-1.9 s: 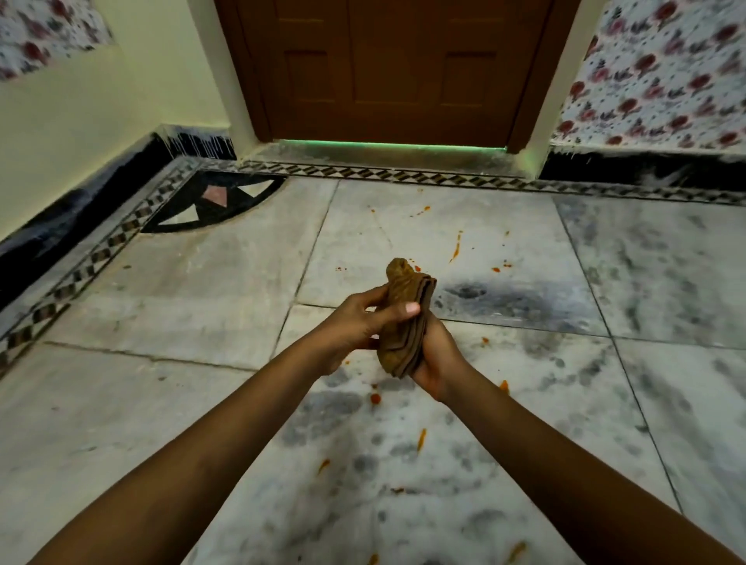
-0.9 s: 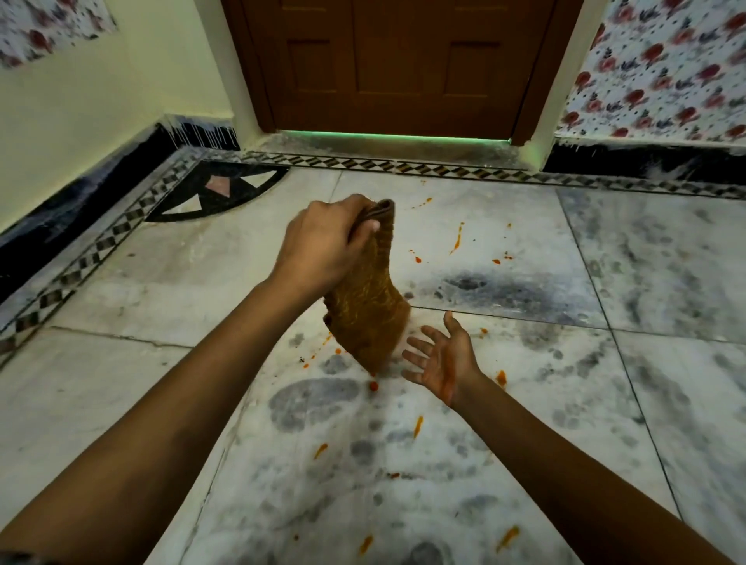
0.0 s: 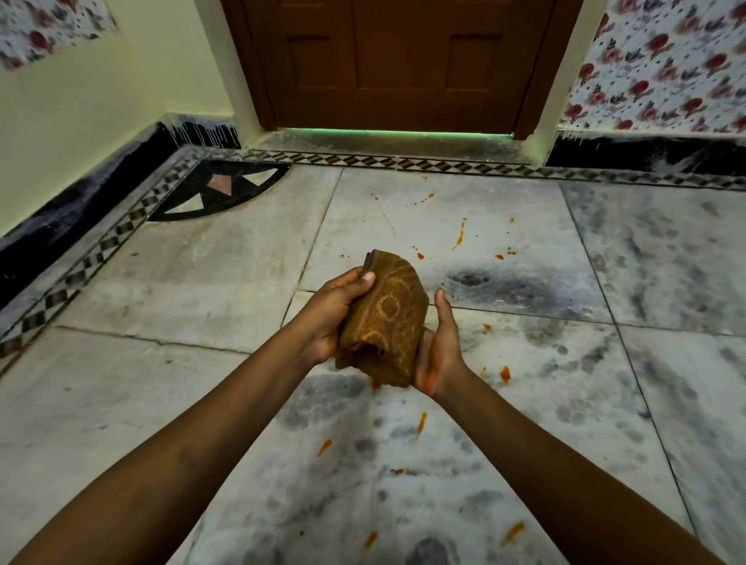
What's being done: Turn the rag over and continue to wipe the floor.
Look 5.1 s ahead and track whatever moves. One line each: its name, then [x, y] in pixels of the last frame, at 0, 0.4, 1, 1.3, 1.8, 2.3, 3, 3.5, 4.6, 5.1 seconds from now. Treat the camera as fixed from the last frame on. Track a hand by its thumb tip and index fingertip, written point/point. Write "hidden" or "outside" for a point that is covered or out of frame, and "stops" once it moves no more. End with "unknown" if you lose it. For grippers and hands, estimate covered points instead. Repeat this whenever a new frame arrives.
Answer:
brown patterned rag: [386, 318] [390, 335] [378, 333] [326, 234] [335, 268] [348, 264] [378, 256] [376, 251] [364, 192] [387, 197]
left hand: [376, 273]/[389, 267] [364, 316]/[339, 274] [367, 315]/[364, 304] [319, 242]/[314, 233] [351, 264]/[347, 243] [364, 260]/[359, 241] [403, 254]/[388, 232] [396, 249]/[390, 230] [378, 185]/[371, 176] [404, 190]/[398, 181]
right hand: [431, 290]/[377, 307] [398, 316]/[391, 318] [402, 303]/[401, 302] [435, 288]/[450, 280] [428, 279]/[455, 263] [428, 281]/[457, 265] [430, 280]/[455, 265] [429, 279]/[455, 264] [444, 270]/[465, 256] [441, 273]/[462, 258]

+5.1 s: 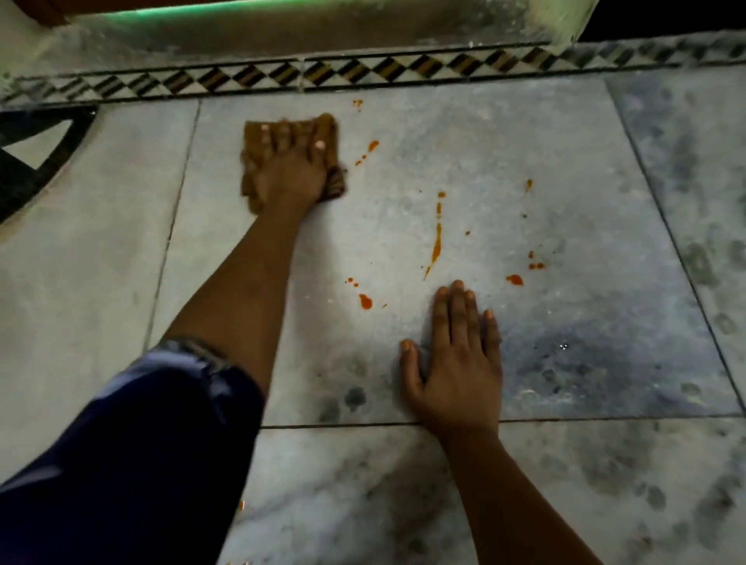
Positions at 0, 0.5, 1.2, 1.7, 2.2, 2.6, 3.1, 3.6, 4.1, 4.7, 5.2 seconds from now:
brown patterned rag: [293, 161] [329, 144] [347, 137] [345, 209] [353, 286] [350, 315] [368, 340] [415, 198] [412, 203] [444, 214] [512, 296]
left hand: [319, 143]/[307, 121] [364, 131]/[355, 108] [376, 129]/[370, 102] [374, 206]/[379, 172] [396, 281]/[379, 248] [391, 303]/[386, 258] [404, 329]/[402, 284] [456, 196]/[453, 165] [446, 194]/[442, 161] [479, 187]/[474, 162] [565, 325]/[568, 269]
right hand: [411, 339]/[447, 291] [411, 340]/[446, 290] [412, 342]/[446, 293] [410, 340]/[446, 292] [412, 344]/[449, 294] [411, 358]/[442, 292] [604, 371]/[646, 321] [602, 367]/[640, 318] [601, 369]/[642, 319] [605, 365]/[645, 318] [609, 366]/[646, 317]

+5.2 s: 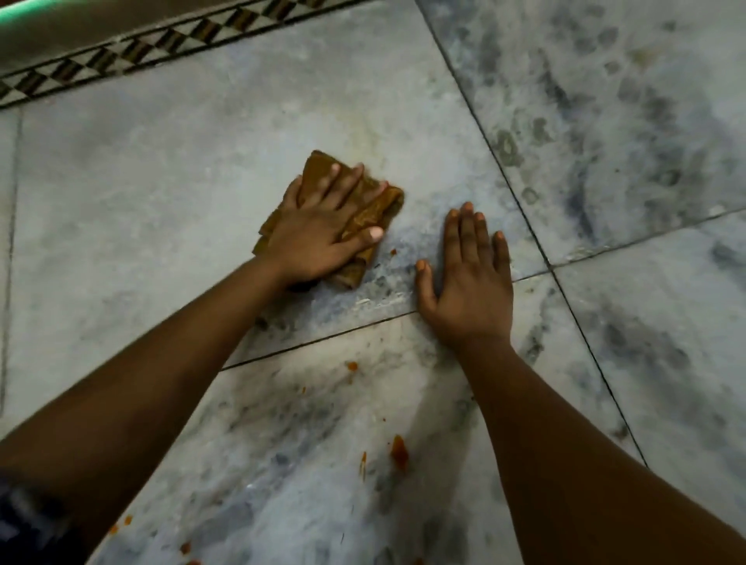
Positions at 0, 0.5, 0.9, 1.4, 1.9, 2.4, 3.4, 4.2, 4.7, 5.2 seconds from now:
brown patterned rag: [330, 219] [305, 241] [359, 166] [337, 207] [305, 235] [247, 255] [207, 293] [91, 410] outside outside
left hand: [377, 232]/[380, 181] [345, 260]/[361, 216] [410, 168]/[411, 134] [386, 201]/[385, 160] [351, 219]/[342, 180] [285, 230]/[272, 196] [244, 260]/[208, 229] [87, 377]/[69, 344] outside outside/[48, 498]
right hand: [423, 259]/[457, 208] [423, 260]/[457, 209] [423, 262]/[456, 213] [425, 262]/[457, 209] [422, 280]/[457, 230] [422, 274]/[457, 227] [395, 298]/[431, 245] [343, 333]/[376, 276] [217, 548]/[227, 458] outside/[237, 464]

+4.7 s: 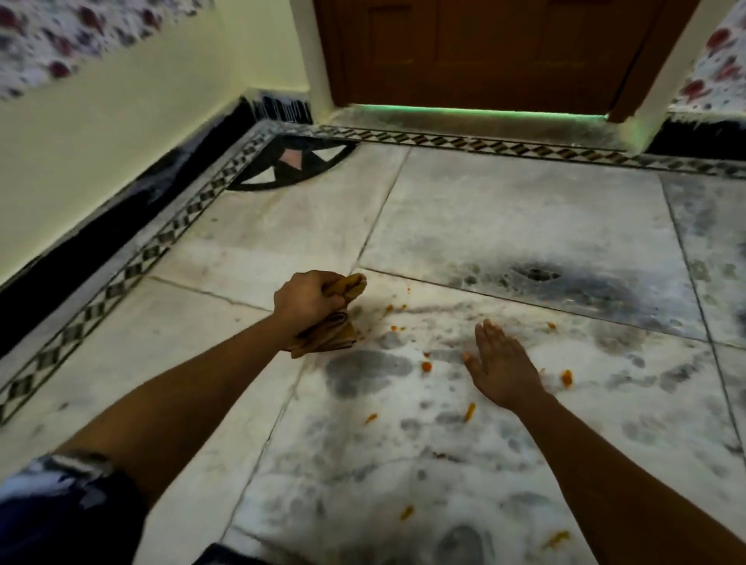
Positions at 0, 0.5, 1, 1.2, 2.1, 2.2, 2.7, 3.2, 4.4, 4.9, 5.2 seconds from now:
brown patterned rag: [328, 315] [357, 329] [393, 312] [366, 312] [388, 320] [374, 305] [371, 327] [428, 367] [467, 320] [517, 358] [547, 335]
left hand: [342, 293]/[345, 273] [380, 320]/[377, 296] [417, 315]/[425, 297] [377, 309]/[375, 290] [409, 347]/[414, 313] [393, 321]/[393, 295] [386, 341]/[389, 323] [445, 399]/[455, 368] [499, 337]/[494, 302] [544, 381]/[541, 350] [589, 349]/[580, 320]
right hand: [464, 351]/[479, 321] [464, 364]/[473, 331] [460, 366]/[476, 336] [461, 368]/[476, 336] [460, 369]/[475, 338] [459, 367]/[475, 337] [459, 369]/[475, 338] [482, 382]/[496, 351] [608, 426]/[636, 403] stops

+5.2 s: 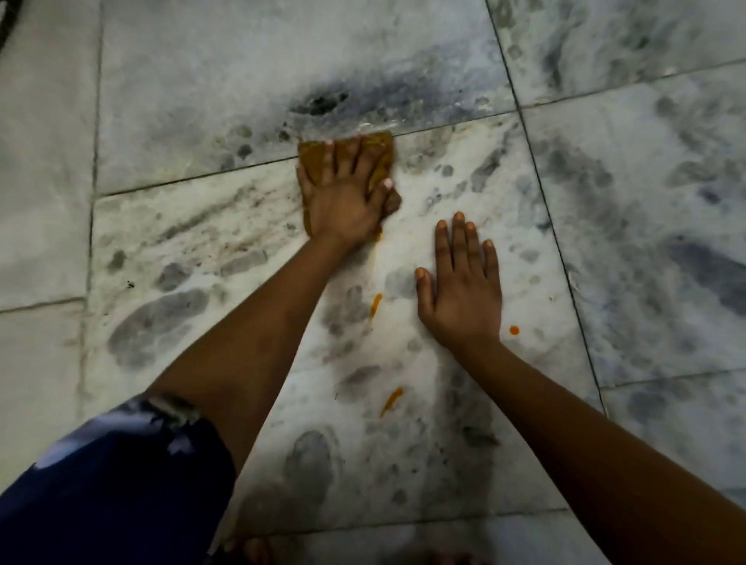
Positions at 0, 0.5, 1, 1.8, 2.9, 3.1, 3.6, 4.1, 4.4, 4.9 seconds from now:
brown patterned rag: [347, 184] [343, 173] [327, 170] [345, 225] [484, 331] [485, 251] [473, 282] [432, 316] [390, 271] [369, 245]
left hand: [393, 181]/[379, 147] [384, 171]/[373, 138] [362, 165]/[357, 132] [368, 247]/[380, 215] [533, 368]/[536, 311] [534, 277]/[526, 221] [520, 305]/[514, 257] [471, 351]/[469, 291] [422, 287]/[415, 235] [397, 251]/[398, 204]
right hand: [422, 266]/[447, 223] [421, 264]/[446, 222] [422, 264]/[447, 222] [423, 266]/[447, 225] [551, 378]/[577, 330] [551, 377]/[576, 330] [550, 378]/[577, 329] [506, 365]/[516, 309] [481, 364]/[493, 308] [480, 365]/[493, 309]

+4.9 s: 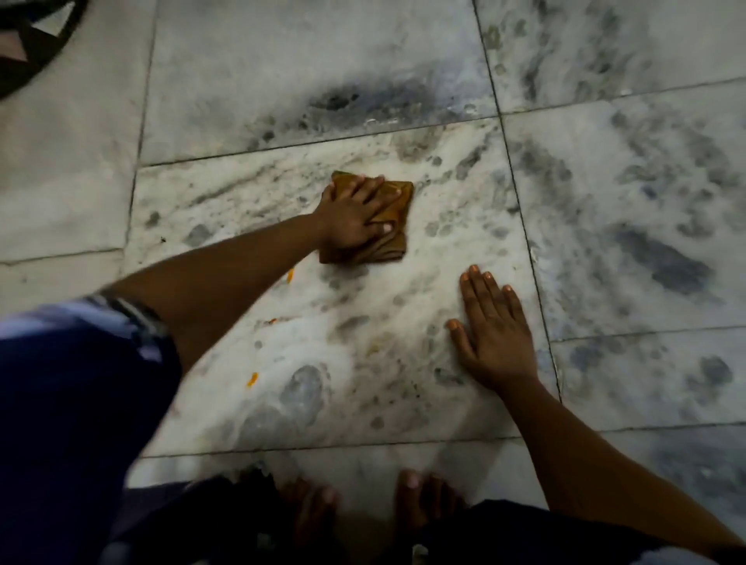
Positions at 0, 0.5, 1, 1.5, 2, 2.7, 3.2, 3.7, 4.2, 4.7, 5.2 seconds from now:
brown patterned rag: [367, 218] [373, 305] [355, 383] [353, 345] [306, 294] [296, 282] [279, 296] [184, 330] [162, 343] [143, 344] [260, 393]
left hand: [390, 223]/[394, 186] [396, 313]/[397, 271] [372, 391]/[390, 350] [381, 378]/[385, 326] [332, 301]/[329, 263] [337, 285]/[320, 243] [305, 290]/[300, 261] [215, 319]/[202, 293] [193, 328]/[176, 303] [168, 328]/[153, 304] [294, 412]/[290, 366]
right hand: [453, 317]/[466, 273] [450, 314]/[465, 276] [449, 318]/[466, 275] [396, 289]/[410, 250] [375, 294]/[384, 255] [374, 294]/[384, 256] [354, 291]/[361, 254] [317, 306]/[319, 268] [319, 305]/[320, 266] [317, 306]/[320, 266] [346, 338]/[350, 295]

